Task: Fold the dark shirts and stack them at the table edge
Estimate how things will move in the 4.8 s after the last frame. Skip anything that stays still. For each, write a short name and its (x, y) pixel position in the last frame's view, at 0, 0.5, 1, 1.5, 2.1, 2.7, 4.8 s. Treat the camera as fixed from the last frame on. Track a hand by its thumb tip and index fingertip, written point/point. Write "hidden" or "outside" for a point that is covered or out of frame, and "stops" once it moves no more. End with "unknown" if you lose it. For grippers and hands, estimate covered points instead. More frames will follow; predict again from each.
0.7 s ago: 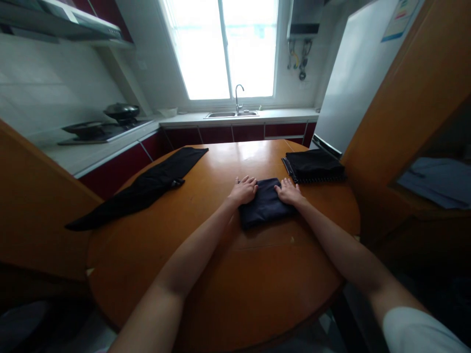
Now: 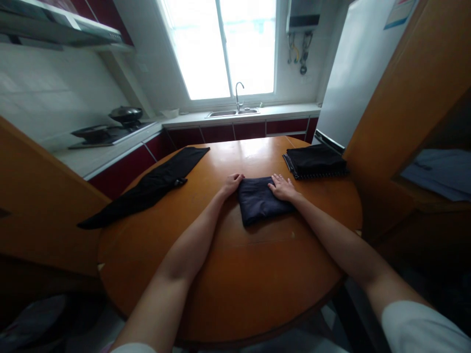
left hand: (244, 175)/(245, 177) (239, 173)/(242, 177) (277, 206)/(274, 194) (266, 195)/(267, 187) (254, 191)/(254, 182) (253, 191)/(254, 182) unknown

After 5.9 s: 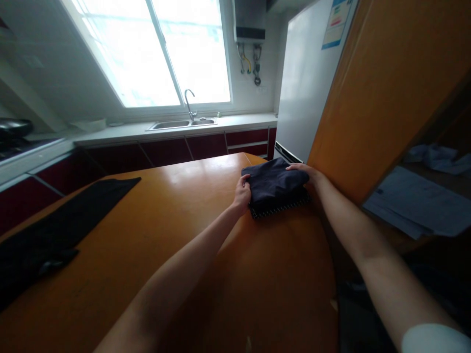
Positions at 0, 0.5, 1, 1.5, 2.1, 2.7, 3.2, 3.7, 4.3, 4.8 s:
black polo shirt with striped sleeve: (48, 233) (48, 233) (48, 233) (48, 233) (48, 233) (48, 233) (48, 233) (48, 233) (48, 233) (47, 260)
left hand: (248, 182)/(250, 175) (252, 181)/(251, 175) (253, 180)/(250, 171) (264, 174)/(263, 170) (262, 171)/(263, 169) (213, 189)/(216, 184) (192, 233)/(195, 221) (196, 243)/(202, 227) (187, 240)/(192, 226) (72, 257)/(69, 253)
right hand: (284, 170)/(283, 171) (255, 171)/(254, 162) (279, 167)/(282, 162) (284, 171)/(291, 167) (276, 171)/(279, 165) (275, 159)/(275, 157) (199, 228)/(201, 214) (195, 243)/(201, 225) (195, 245)/(199, 227) (199, 245)/(203, 229)

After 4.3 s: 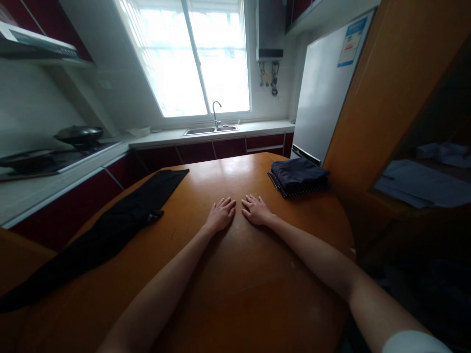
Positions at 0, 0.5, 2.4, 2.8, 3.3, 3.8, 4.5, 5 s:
black polo shirt with striped sleeve: (121, 219) (118, 229) hidden (168, 223) (193, 219) (221, 235) (221, 244) (231, 244)
left hand: (233, 209)/(234, 201) (160, 214)/(156, 212) unknown
right hand: (241, 211)/(241, 201) (242, 213)/(242, 204) (233, 217)/(230, 211) (197, 217)/(199, 215) (246, 203)/(246, 204) (285, 243)/(289, 248) (229, 188)/(233, 190) (236, 176)/(238, 177)

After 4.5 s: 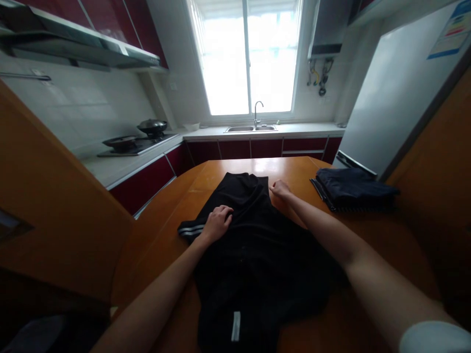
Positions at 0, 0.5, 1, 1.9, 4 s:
black polo shirt with striped sleeve: (252, 240) (258, 237) (261, 238) (251, 232) (266, 243)
left hand: (232, 216)/(234, 212) (229, 216)/(231, 211) (222, 215)/(224, 209) (153, 244)/(157, 233) (225, 178)/(223, 175)
right hand: (269, 187)/(273, 190) (276, 176)/(277, 178) (289, 175)/(290, 178) (317, 227)/(317, 226) (289, 174)/(293, 172)

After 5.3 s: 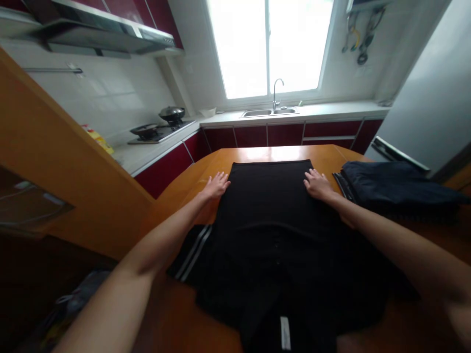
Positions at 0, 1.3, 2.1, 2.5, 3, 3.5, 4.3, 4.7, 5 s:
black polo shirt with striped sleeve: (274, 230) (278, 236) (278, 242) (276, 237) (275, 235) (274, 237) (274, 246) (277, 246) (276, 239)
left hand: (230, 182)/(229, 175) outside/(252, 340) (191, 288)/(203, 284) (272, 286)/(276, 257) (270, 237)/(270, 219) (256, 204)/(251, 194) (255, 179)/(251, 172) (250, 172)/(246, 168) (229, 181)/(227, 175)
right hand: (305, 181)/(306, 176) outside (397, 316)/(373, 309) (294, 289)/(290, 256) (289, 238)/(288, 219) (291, 210)/(295, 197) (286, 176)/(289, 169) (288, 171)/(292, 165) (279, 180)/(280, 173)

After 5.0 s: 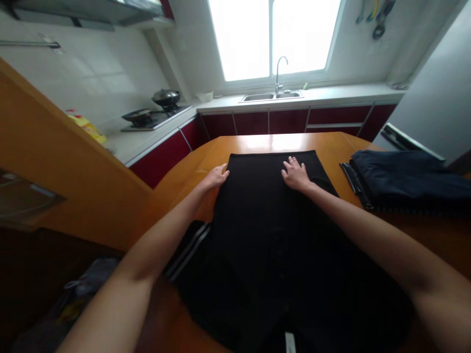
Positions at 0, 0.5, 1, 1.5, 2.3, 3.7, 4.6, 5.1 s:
black polo shirt with striped sleeve: (278, 230) (283, 226) (286, 241) (288, 234) (291, 241) (291, 242) (282, 238) (277, 236)
left hand: (229, 171)/(227, 165) (189, 248)/(179, 240) (203, 248)/(196, 249) (224, 217)/(222, 217) (227, 267)/(225, 254) (226, 306)/(235, 267) (243, 240)/(245, 218) (256, 233)/(258, 214)
right hand: (282, 170)/(283, 163) (238, 262)/(232, 240) (238, 242)/(231, 232) (241, 251)/(234, 232) (246, 246)/(238, 240) (240, 260)/(233, 237) (252, 233)/(244, 218) (309, 216)/(304, 201)

